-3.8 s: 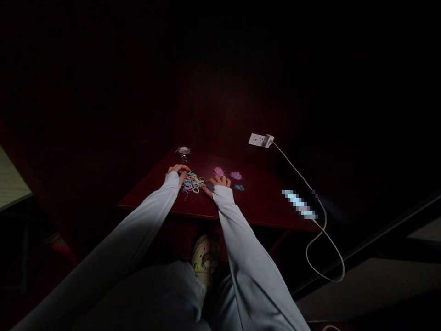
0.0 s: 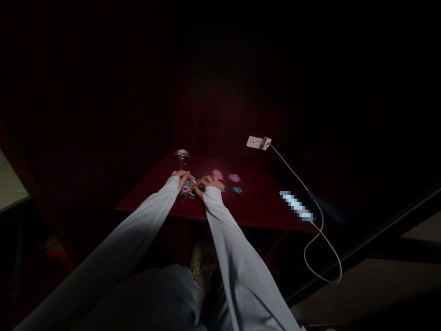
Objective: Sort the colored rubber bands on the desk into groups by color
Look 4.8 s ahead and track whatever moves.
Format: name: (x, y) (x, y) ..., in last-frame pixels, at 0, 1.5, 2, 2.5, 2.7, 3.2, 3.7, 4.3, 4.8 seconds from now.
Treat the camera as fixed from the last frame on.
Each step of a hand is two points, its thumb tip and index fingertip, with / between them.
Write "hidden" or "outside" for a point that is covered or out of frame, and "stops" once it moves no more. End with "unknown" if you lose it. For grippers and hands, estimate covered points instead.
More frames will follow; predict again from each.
blue rubber band: hidden hidden (196, 194) (242, 188) (239, 189) hidden hidden hidden hidden
blue rubber band: hidden hidden hidden hidden hidden hidden (186, 193) (200, 183) (235, 185)
right hand: (193, 185)/(194, 186) (208, 190)/(208, 189) (194, 191)/(196, 194) (243, 185)/(244, 191) (240, 186)/(240, 189) (181, 195)/(183, 192) (183, 192)/(185, 193) (195, 180)/(200, 185) (232, 180)/(236, 186)

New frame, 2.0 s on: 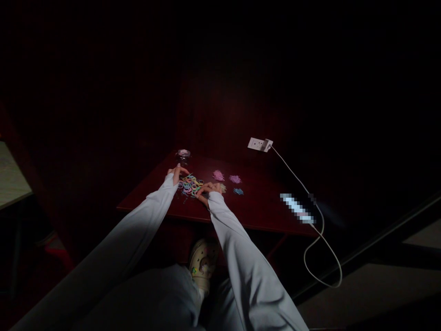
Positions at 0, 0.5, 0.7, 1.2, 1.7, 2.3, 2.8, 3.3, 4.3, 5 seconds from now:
blue rubber band: (196, 195) (243, 190) (240, 190) hidden hidden hidden hidden hidden hidden hidden
blue rubber band: hidden hidden hidden hidden (187, 194) (201, 184) (236, 186) hidden hidden hidden
blue rubber band: hidden hidden hidden hidden hidden hidden hidden hidden (186, 195) (234, 185)
right hand: (195, 192)/(197, 195) (244, 187)/(244, 192) (240, 188)/(241, 191) (182, 195)/(184, 192) (184, 192)/(186, 194) (197, 180)/(201, 185) (233, 181)/(236, 187) unknown

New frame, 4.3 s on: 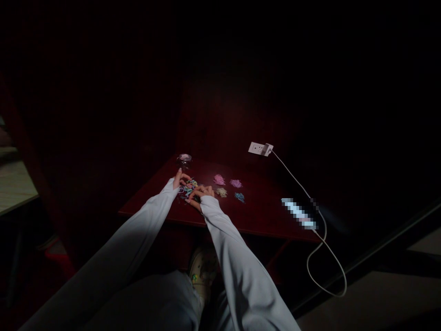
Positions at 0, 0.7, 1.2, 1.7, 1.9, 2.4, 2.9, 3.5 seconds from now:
blue rubber band: (187, 200) (235, 189) hidden hidden hidden hidden hidden hidden
blue rubber band: hidden hidden hidden hidden hidden (190, 186) (239, 193) hidden
right hand: (184, 200)/(188, 202) (233, 187)/(234, 193) (231, 190)/(230, 190) (180, 198)/(183, 194) (181, 196)/(184, 197) (192, 189)/(192, 190) (240, 191)/(241, 194) (178, 196)/(181, 192)

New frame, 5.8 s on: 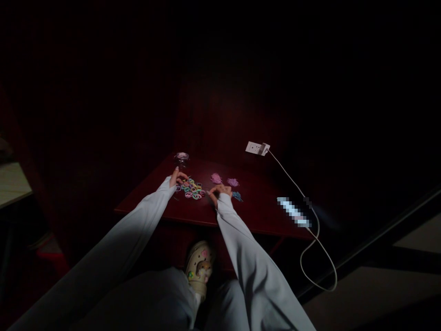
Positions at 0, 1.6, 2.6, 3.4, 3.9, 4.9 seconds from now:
right hand: (209, 192)/(209, 194) (176, 198)/(179, 199) (228, 193)/(237, 189) (206, 189)/(208, 184) (189, 192)/(188, 192) (185, 189)/(191, 189)

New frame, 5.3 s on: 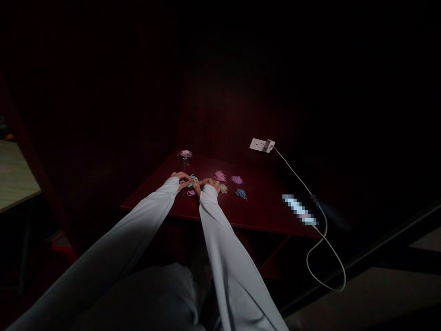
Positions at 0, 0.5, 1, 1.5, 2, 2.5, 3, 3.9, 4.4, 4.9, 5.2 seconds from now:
left hand: (189, 182)/(190, 183) (193, 178)/(192, 181) (194, 180)/(193, 185) (191, 180)/(190, 186) (190, 185)/(188, 188) (185, 174)/(185, 178) (187, 174)/(186, 179) (192, 179)/(189, 189) stops

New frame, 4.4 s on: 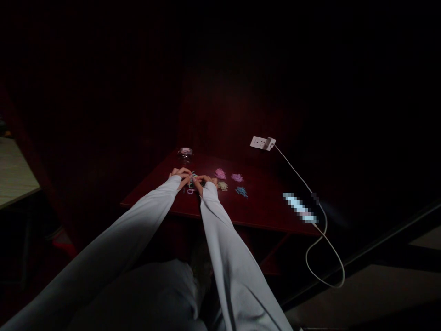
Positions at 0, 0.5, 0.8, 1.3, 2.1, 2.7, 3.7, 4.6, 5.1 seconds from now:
blue rubber band: (195, 178) (196, 180) (196, 180) (198, 181) (242, 188) hidden hidden hidden hidden
right hand: (194, 179)/(194, 180) (195, 179)/(194, 183) (196, 179)/(194, 183) (198, 178)/(197, 182) (246, 185)/(245, 189) (239, 187)/(244, 185) (242, 186)/(242, 185) (222, 177)/(219, 179) (244, 185)/(246, 186)

